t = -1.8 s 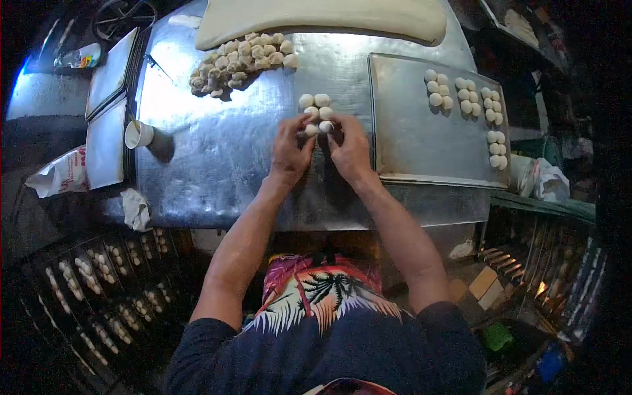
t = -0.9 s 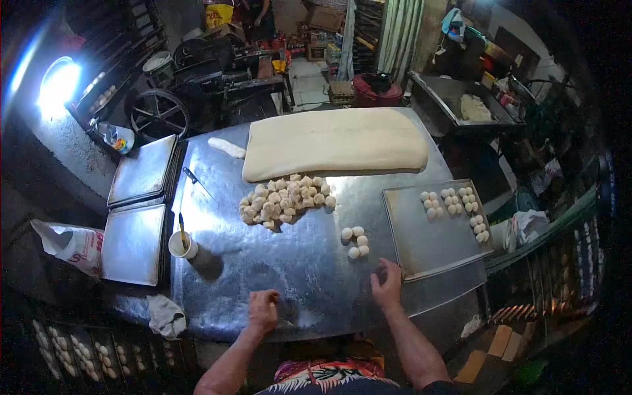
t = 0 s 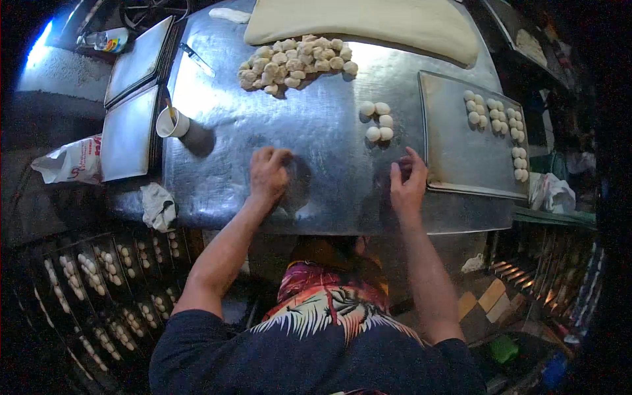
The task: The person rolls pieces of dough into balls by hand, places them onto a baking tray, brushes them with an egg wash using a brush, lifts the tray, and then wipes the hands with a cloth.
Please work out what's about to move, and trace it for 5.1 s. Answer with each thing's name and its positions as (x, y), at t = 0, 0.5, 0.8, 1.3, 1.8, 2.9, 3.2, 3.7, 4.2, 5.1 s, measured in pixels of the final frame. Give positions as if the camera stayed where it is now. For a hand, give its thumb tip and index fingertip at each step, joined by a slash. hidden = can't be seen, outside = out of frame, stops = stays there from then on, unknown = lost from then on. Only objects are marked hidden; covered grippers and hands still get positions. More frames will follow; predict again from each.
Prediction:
cluster of dough balls: (379, 120) (379, 120) (379, 120) (379, 120) (379, 116) (447, 100) stops
small dough ball: hidden hidden (257, 150) (375, 119) (375, 117) (443, 98) stops
small dough ball: (351, 68) (351, 68) (351, 68) (351, 68) (351, 68) (349, 67) (367, 117) (385, 160) hidden hidden
small dough ball: hidden hidden hidden hidden hidden hidden (267, 76) (280, 144) hidden hidden
left hand: (277, 162)/(284, 152) (266, 137)/(272, 128) (263, 149)/(257, 141) (370, 127)/(378, 113) (362, 137)/(364, 107) (324, 131)/(323, 117) (269, 69)/(263, 62) (284, 143)/(276, 135) (291, 150)/(300, 137) (264, 159)/(274, 149)
right hand: (396, 165)/(407, 148) (394, 165)/(403, 151) (394, 163)/(405, 149) (403, 147)/(408, 126) (376, 123)/(393, 106) (349, 69)/(354, 59) (364, 117)/(367, 106) (382, 161)/(385, 154) (369, 138)/(369, 133) (374, 150)/(369, 141)

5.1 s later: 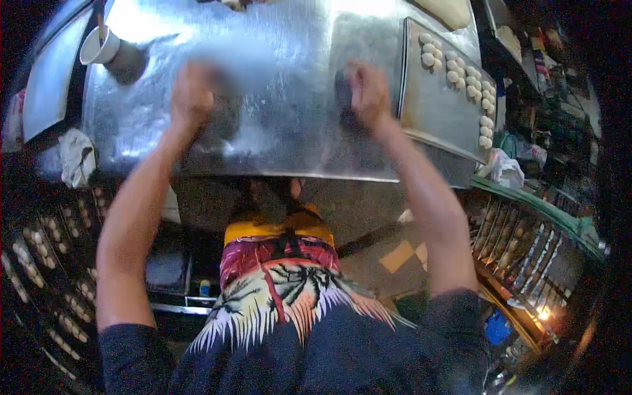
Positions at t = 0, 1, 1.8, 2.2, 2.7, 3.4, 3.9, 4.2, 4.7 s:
small dough ball: hidden hidden (364, 54) (373, 46) (383, 39) stops
small dough ball: hidden hidden hidden outside (200, 90) hidden hidden hidden hidden
left hand: (208, 80)/(222, 67) (226, 47)/(238, 32) (350, 59)/(351, 24) outside (192, 89)/(189, 83) (247, 114)/(262, 98) (254, 78)/(274, 67) (243, 86)/(258, 77) (239, 51)/(252, 45)
right hand: (351, 79)/(345, 68) (350, 45)/(342, 36) (367, 66)/(381, 42) (363, 31)/(370, 15) (264, 14)/(266, 11) (346, 127)/(343, 114) (345, 77)/(335, 67) (336, 85)/(328, 73) (353, 50)/(347, 39)

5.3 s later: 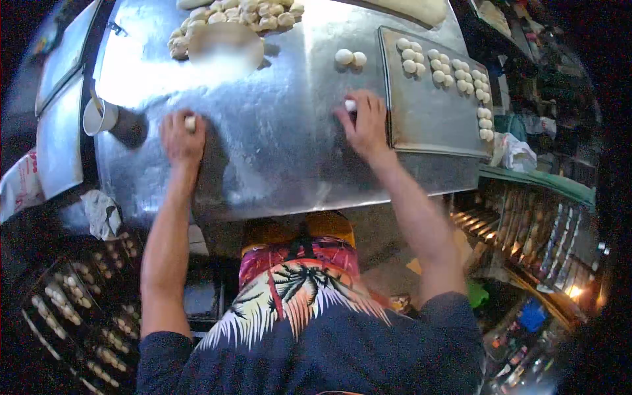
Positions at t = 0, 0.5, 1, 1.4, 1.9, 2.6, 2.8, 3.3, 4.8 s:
small dough ball: (190, 123) (349, 69) stops
small dough ball: (351, 105) (362, 70) stops
small dough ball: hidden hidden hidden (212, 84) hidden hidden hidden hidden (354, 84)
left hand: (194, 117)/(189, 110) (353, 74)/(353, 61) (180, 54)/(173, 38) (202, 91)/(201, 81) (235, 178)/(248, 154) (211, 140)/(223, 119) (221, 141)/(239, 127) (207, 119)/(216, 107) (354, 92)/(357, 77)
right hand: (344, 107)/(347, 95) (365, 77)/(369, 62) (350, 106)/(354, 98) (276, 101)/(278, 90) (345, 165)/(346, 157) (341, 123)/(336, 110) (331, 121)/(320, 109) (338, 97)/(333, 87) (370, 94)/(377, 75)

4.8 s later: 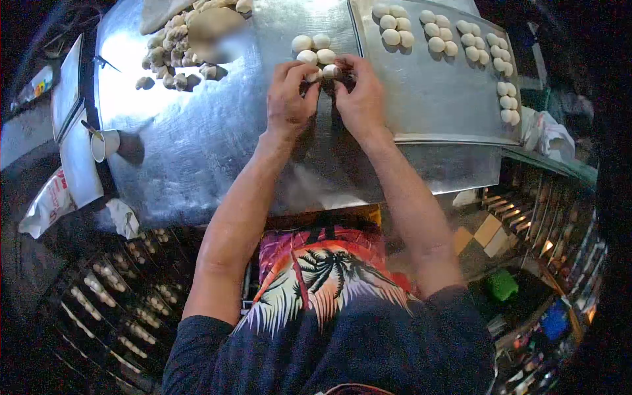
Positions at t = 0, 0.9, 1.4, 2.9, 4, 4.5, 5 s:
small dough ball: (302, 43) (438, 66) (474, 81) hidden hidden hidden (477, 81)
small dough ball: (307, 58) (445, 81) hidden hidden hidden hidden (480, 96)
small dough ball: (312, 75) hidden hidden hidden hidden hidden (482, 112)
small dough ball: (331, 71) hidden hidden hidden hidden hidden (492, 114)
small dough ball: hidden hidden hidden (206, 162) hidden hidden (171, 150)
left hand: (316, 84)/(313, 67) (276, 63)/(268, 44) (284, 73)/(275, 57) (208, 169)/(203, 159) (185, 148)/(187, 138) (186, 150)/(186, 141) (176, 144)/(169, 141)
right hand: (336, 83)/(340, 59) (433, 74)/(442, 60) (469, 91)/(482, 79) (317, 147)/(314, 139) (284, 101)/(279, 91) (275, 114)/(264, 104) (308, 105)/(305, 89)

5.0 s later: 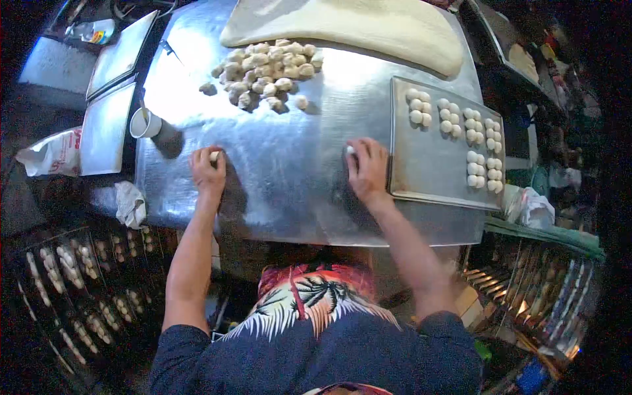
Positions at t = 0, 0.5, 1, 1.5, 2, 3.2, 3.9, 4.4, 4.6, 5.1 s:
small dough ball: (214, 156) (338, 123) stops
small dough ball: (351, 150) (350, 124) stops
small dough ball: hidden hidden (234, 166) hidden hidden hidden (293, 155) (341, 134) stops
small dough ball: hidden hidden (331, 155) hidden hidden hidden (354, 151) (353, 135) stops
small dough ball: hidden hidden hidden (304, 125) (304, 125) (304, 125) (304, 125) (304, 125) (304, 125) (355, 227)
left hand: (223, 153)/(218, 147) (310, 123)/(306, 104) (229, 167)/(228, 162) (241, 167)/(252, 151) (230, 175)/(240, 164) (229, 158)/(235, 148) (299, 158)/(295, 145) (334, 143)/(338, 125) (245, 105)/(239, 96) (227, 204)/(231, 201)
right hand: (352, 155)/(353, 142) (355, 132)/(355, 114) (324, 153)/(328, 147) (350, 172)/(350, 161) (342, 181)/(338, 169) (336, 178)/(332, 168) (356, 160)/(362, 143) (355, 141)/(362, 123) (312, 134)/(315, 124) (350, 222)/(350, 209)

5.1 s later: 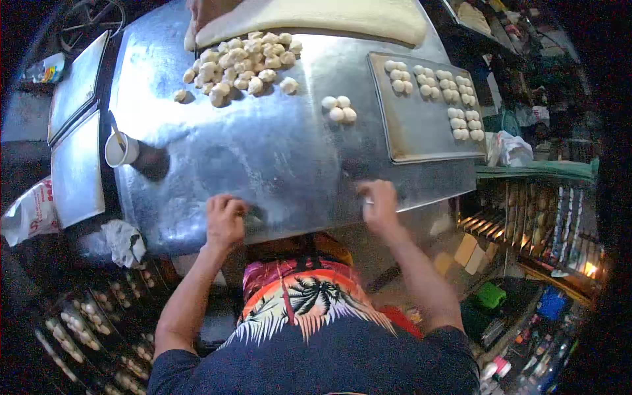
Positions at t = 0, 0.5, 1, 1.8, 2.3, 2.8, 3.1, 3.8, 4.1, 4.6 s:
small dough ball: (329, 103) (329, 103) (329, 103) (329, 103) (329, 103) (329, 103) (329, 103) (437, 115) (439, 112) (435, 107)
small dough ball: (336, 115) (336, 115) (336, 115) (336, 115) (336, 115) (336, 115) (336, 115) (441, 125) (440, 123) (437, 117)
small dough ball: hidden hidden hidden hidden (345, 141) (349, 131) (351, 125) (395, 126) (412, 127) (439, 129)
small dough ball: (368, 199) hidden hidden hidden (365, 136) (362, 125) (358, 126) (399, 126) (417, 127) (446, 129)
left hand: (236, 211)/(240, 206) (257, 203)/(267, 194) (242, 157)/(246, 152) (232, 146)/(237, 136) (325, 147)/(322, 131) (344, 134)/(346, 123) (341, 131)/(339, 112) (315, 134)/(310, 114) (317, 135)/(311, 114) (265, 86)/(255, 78)
right hand: (364, 195)/(362, 183) (343, 197)/(334, 186) (349, 154)/(340, 141) (342, 137)/(340, 131) (363, 145)/(366, 128) (364, 132)/(367, 110) (359, 132)/(363, 107) (431, 121)/(438, 113) (432, 117)/(440, 109) (290, 87)/(293, 77)

